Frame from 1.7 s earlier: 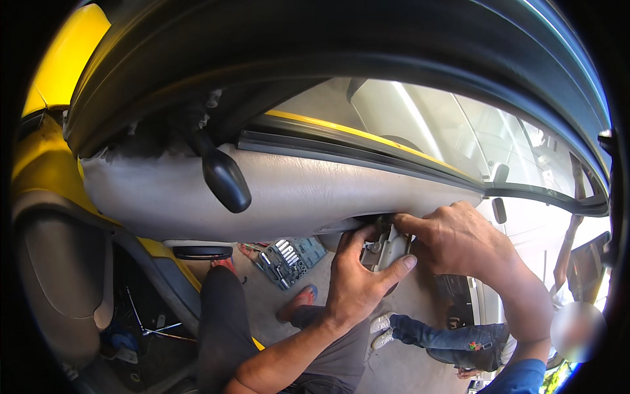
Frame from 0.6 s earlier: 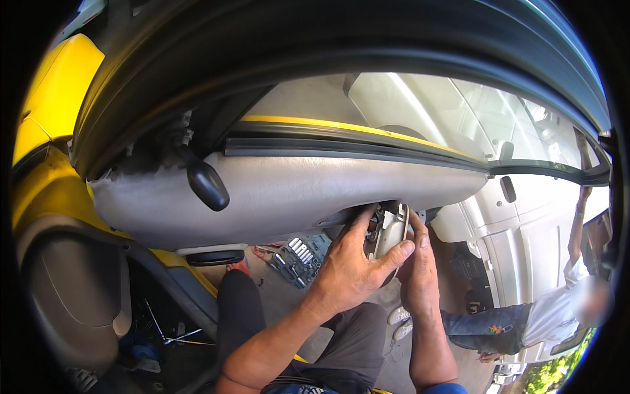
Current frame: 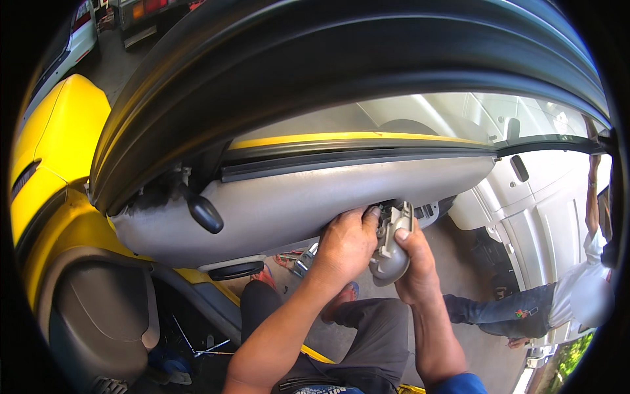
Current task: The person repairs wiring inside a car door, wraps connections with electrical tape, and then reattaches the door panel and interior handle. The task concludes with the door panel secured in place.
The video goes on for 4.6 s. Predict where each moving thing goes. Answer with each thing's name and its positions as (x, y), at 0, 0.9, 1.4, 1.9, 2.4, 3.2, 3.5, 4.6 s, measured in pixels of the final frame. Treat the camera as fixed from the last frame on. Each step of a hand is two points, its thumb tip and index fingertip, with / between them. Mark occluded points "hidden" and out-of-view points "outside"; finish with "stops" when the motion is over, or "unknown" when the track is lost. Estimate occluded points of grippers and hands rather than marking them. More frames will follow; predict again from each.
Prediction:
beige interior door handle: (391, 244) (334, 226) (377, 224) (395, 227) (361, 226) (372, 211) (378, 205) (353, 220)
left hand: (375, 210)/(370, 201) (349, 190)/(340, 200) (379, 194)/(385, 207) (386, 191)/(393, 202) (362, 195)/(352, 202) (186, 341)/(180, 335) outside (217, 360)/(221, 351)
right hand: (401, 231)/(388, 217) (385, 233)/(376, 238) (426, 201)/(388, 234) (373, 242)/(356, 243) (396, 228)/(368, 212) (375, 220)/(380, 202) (392, 213)/(380, 201) (363, 226)/(367, 205)

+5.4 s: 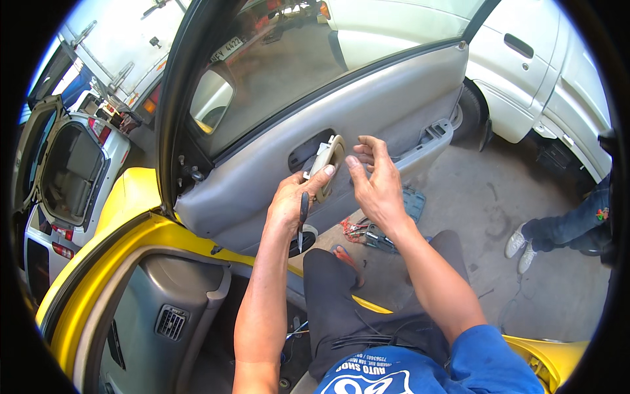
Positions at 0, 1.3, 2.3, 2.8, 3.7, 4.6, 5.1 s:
small black-handled screwdriver: (302, 219) (366, 172) (357, 159) (350, 163) (354, 163) (370, 158) (380, 159)
left hand: (331, 169)/(318, 184) (305, 189)/(322, 149) (314, 198)/(329, 155) (310, 200)/(323, 158) (318, 179)/(313, 164) (330, 166)/(324, 157) (337, 184)/(326, 161)
right hand: (341, 167)/(352, 148) (365, 177)/(377, 190) (358, 162)/(378, 182) (351, 161)/(367, 191) (355, 169)/(367, 173) (372, 168)/(380, 166) (376, 168)/(387, 166)

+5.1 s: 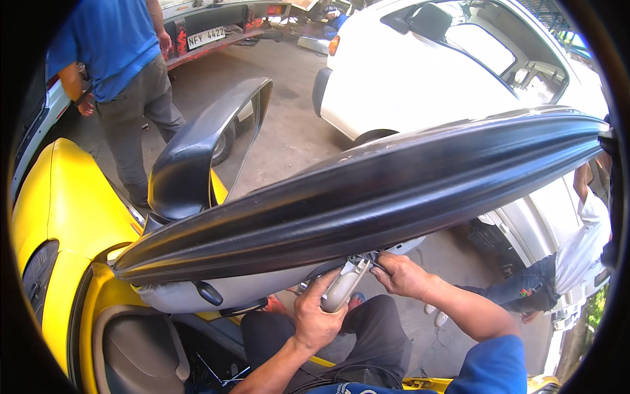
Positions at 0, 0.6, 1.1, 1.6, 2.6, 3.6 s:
beige interior door handle: (344, 285) (335, 301) (326, 311) (328, 300) (332, 280) (332, 280)
small black-handled screwdriver: (376, 264) (374, 291) hidden hidden (356, 260) hidden
left hand: (347, 297)/(338, 271) (346, 304)/(342, 277) (341, 308)/(339, 277) (339, 307)/(339, 288) (346, 279)/(320, 276) (329, 277)/(319, 262)
right hand: (372, 273)/(381, 271) (368, 298)/(370, 293) (379, 283)/(386, 283) (377, 279)/(372, 278) (358, 267)/(365, 271) (345, 275)/(348, 285)

